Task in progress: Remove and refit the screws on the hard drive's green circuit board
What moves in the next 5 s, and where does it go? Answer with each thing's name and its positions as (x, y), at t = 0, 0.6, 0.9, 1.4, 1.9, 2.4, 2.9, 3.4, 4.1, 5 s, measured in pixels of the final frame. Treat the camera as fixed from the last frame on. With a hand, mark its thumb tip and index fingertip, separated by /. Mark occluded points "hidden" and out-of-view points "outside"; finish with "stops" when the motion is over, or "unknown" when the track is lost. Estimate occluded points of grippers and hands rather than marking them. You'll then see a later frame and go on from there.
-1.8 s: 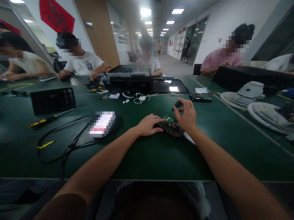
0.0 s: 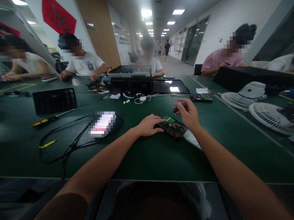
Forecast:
right hand: (177, 103)/(178, 101) (184, 100)/(178, 102) (183, 100)/(178, 98) (180, 102)/(179, 103) (178, 102)/(177, 104) (185, 99)/(177, 102) (179, 102)/(174, 103) (178, 103)/(177, 106) (181, 101)/(179, 105) (183, 100)/(177, 101)

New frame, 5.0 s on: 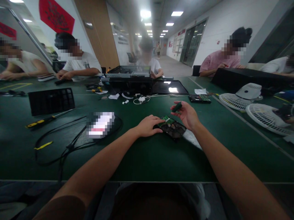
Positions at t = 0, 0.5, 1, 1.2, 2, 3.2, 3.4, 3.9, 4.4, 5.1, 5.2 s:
dark green-handled screwdriver: (175, 109) (175, 110) (176, 109) (185, 104) (201, 113) (182, 116) (179, 117) stops
right hand: (182, 101)/(176, 103) (179, 103)/(175, 105) (180, 103)/(177, 104) (189, 97)/(187, 98) (200, 114)/(199, 112) unknown

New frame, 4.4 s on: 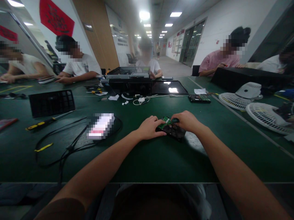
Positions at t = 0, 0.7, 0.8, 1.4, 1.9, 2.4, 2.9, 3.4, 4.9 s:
dark green-handled screwdriver: (176, 120) (176, 119) (177, 119) (188, 118) (189, 115) (188, 113) (194, 106) (173, 101) (172, 95)
black hard drive with green circuit board: (172, 129) (171, 129) (172, 129) (173, 128) (174, 127) (172, 125) (170, 125) (167, 121) (168, 116)
left hand: (166, 134)/(165, 123) (166, 134)/(164, 123) (166, 134)/(165, 123) (166, 134)/(166, 121) (166, 136)/(166, 124) (163, 136)/(164, 123) (162, 135)/(164, 122) (159, 130)/(159, 118) (161, 125)/(160, 116)
right hand: (175, 121)/(172, 121) (176, 121)/(172, 121) (177, 120)/(173, 119) (187, 125)/(186, 124) (187, 120)/(185, 118) (183, 118)/(182, 115) (186, 107)/(188, 108) (171, 91)/(172, 99) (170, 97)/(170, 94)

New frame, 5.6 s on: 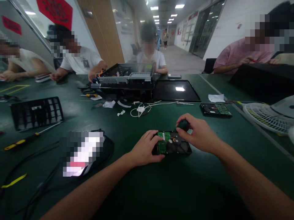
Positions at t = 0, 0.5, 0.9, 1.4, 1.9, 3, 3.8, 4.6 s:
dark green-handled screwdriver: (182, 126) (182, 126) (181, 127) (181, 126) (179, 126) (177, 129) stops
right hand: (178, 128)/(178, 123) (177, 127)/(176, 123) (176, 129)/(177, 124) (176, 129)/(177, 123) (174, 130)/(173, 121) (181, 121)/(175, 123) stops

